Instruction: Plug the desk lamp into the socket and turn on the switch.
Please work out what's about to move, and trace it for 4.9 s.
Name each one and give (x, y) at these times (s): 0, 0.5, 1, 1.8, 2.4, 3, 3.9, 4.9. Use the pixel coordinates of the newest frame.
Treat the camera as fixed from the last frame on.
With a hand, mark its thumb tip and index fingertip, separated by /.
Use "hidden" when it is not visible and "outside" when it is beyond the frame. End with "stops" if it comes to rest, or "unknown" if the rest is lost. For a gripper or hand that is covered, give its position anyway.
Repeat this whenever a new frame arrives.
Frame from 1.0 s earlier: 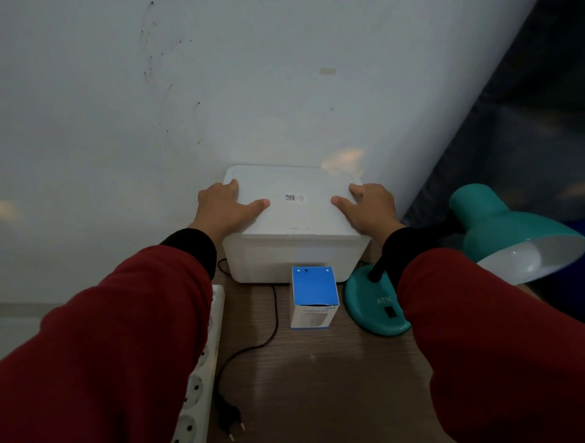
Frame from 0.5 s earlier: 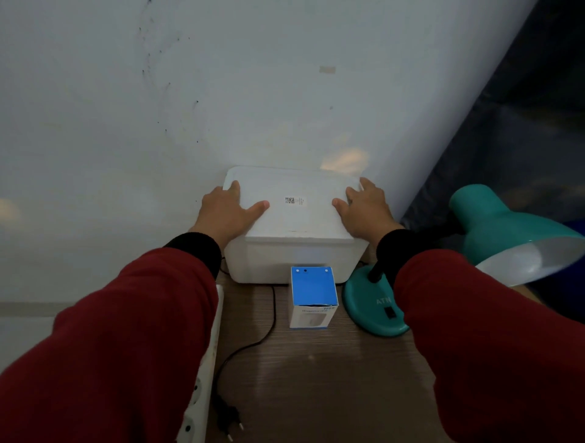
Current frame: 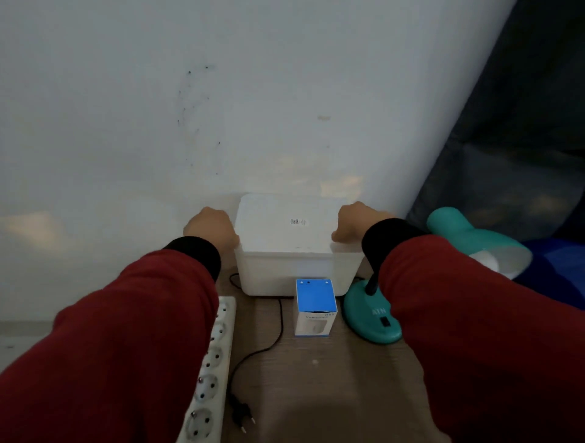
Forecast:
black lamp plug with cord: (241, 413) (241, 413) (241, 413) (232, 405) (222, 379) (203, 385) (203, 385) hidden
left hand: (231, 235)/(216, 236) (176, 251)/(158, 242) (165, 346)/(141, 331) (189, 421)/(187, 383) (187, 413)/(186, 374) (186, 412)/(185, 378) (186, 413)/(186, 382) (242, 339)/(238, 329)
right hand: (339, 231)/(346, 226) (308, 270)/(318, 260) (240, 361)/(249, 323) (219, 412)/(237, 363) (216, 371)/(209, 334) (206, 378)/(203, 361) (203, 385)/(199, 375) (319, 352)/(325, 331)

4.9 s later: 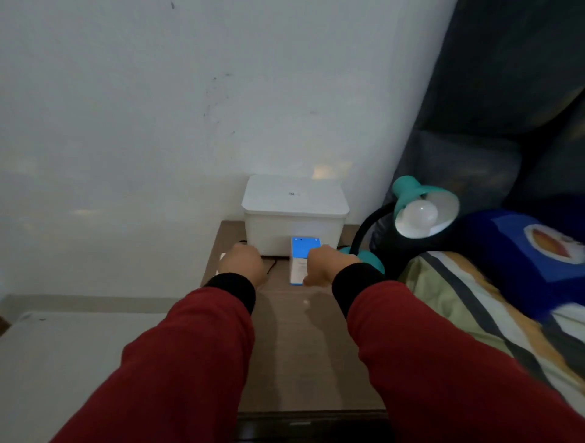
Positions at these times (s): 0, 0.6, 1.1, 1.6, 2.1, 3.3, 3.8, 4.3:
left hand: (250, 263)/(247, 261) (351, 275)/(343, 267) (352, 286)/(346, 268) (348, 284)/(346, 270) (347, 289)/(345, 274) (348, 290)/(346, 274) (349, 282)/(346, 265) (349, 283)/(339, 262)
right hand: (306, 275)/(312, 265) (370, 280)/(369, 269) (361, 288)/(368, 275) (362, 286)/(365, 275) (362, 287)/(369, 274) (362, 284)/(367, 273) (361, 288)/(364, 272) (359, 291)/(363, 272)

